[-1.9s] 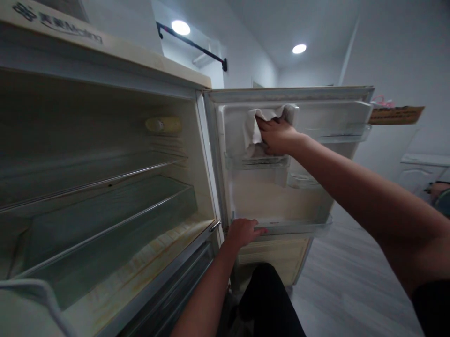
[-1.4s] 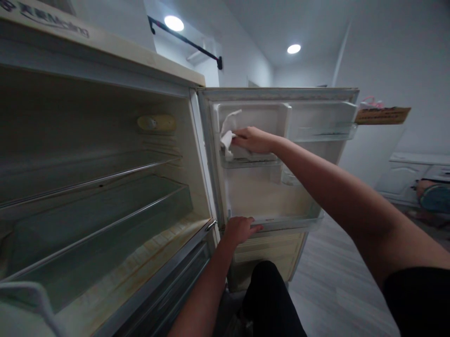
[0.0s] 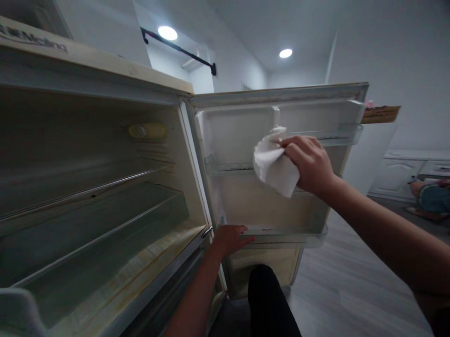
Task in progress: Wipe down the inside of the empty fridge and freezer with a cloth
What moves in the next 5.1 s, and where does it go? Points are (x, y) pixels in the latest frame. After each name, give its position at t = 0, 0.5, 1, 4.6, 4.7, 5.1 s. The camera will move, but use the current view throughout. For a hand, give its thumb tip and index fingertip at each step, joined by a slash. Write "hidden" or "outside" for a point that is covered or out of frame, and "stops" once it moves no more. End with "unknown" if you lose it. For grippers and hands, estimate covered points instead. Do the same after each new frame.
white cleaning cloth: (275, 164) (339, 67) (285, 116) hidden (288, 124) (314, 119)
right hand: (280, 162)/(271, 161) (302, 119)/(295, 116) (282, 124)/(277, 124) unknown

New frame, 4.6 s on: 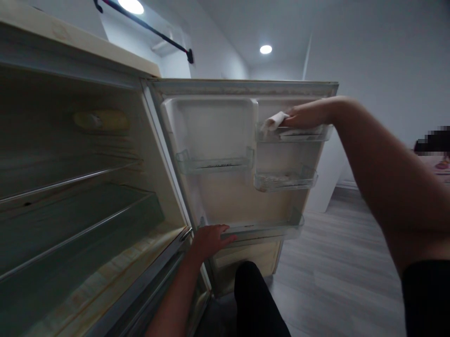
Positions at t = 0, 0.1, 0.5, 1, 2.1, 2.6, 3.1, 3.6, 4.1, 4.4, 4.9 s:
white cleaning cloth: hidden (267, 122) (290, 118) (259, 143) (252, 159) (313, 157) (255, 180) (264, 162) (266, 166) (269, 160) (294, 161)

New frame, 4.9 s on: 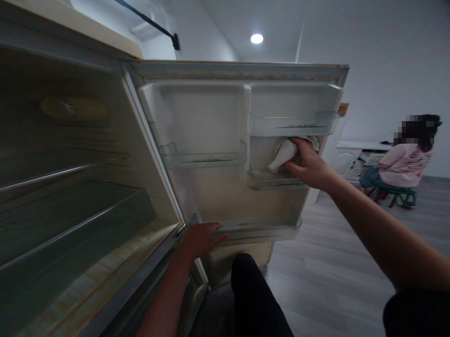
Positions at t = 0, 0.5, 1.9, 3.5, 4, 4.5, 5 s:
white cleaning cloth: (288, 153) (260, 161) (282, 177) hidden (284, 191) (293, 202) (245, 190)
right hand: (284, 163)/(286, 139) (261, 169)/(253, 159) (290, 183)/(285, 171) unknown

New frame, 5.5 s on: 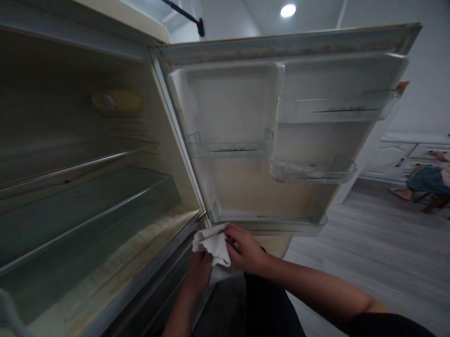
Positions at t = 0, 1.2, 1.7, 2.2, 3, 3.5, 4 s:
white cleaning cloth: (214, 245) (219, 272) (220, 269) (213, 250) (207, 253) (221, 258) hidden
left hand: (213, 247)/(217, 244) (219, 252)/(220, 249) (212, 251)/(216, 248) (204, 253)/(203, 239) (197, 245)/(197, 239) (249, 301)/(248, 267) (228, 222)/(224, 220)
right hand: (223, 244)/(221, 246) (292, 180)/(280, 167) (256, 231)/(251, 214) (218, 244)/(222, 248) (223, 246)/(219, 247) unknown

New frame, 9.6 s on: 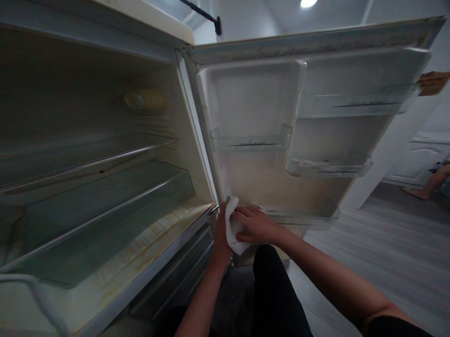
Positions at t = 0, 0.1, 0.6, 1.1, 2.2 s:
white cleaning cloth: (238, 225) (236, 221) (242, 213) (305, 204) hidden
right hand: (239, 236)/(232, 218) (236, 233)/(232, 214) (236, 219)/(234, 215) (307, 207)/(303, 200) unknown

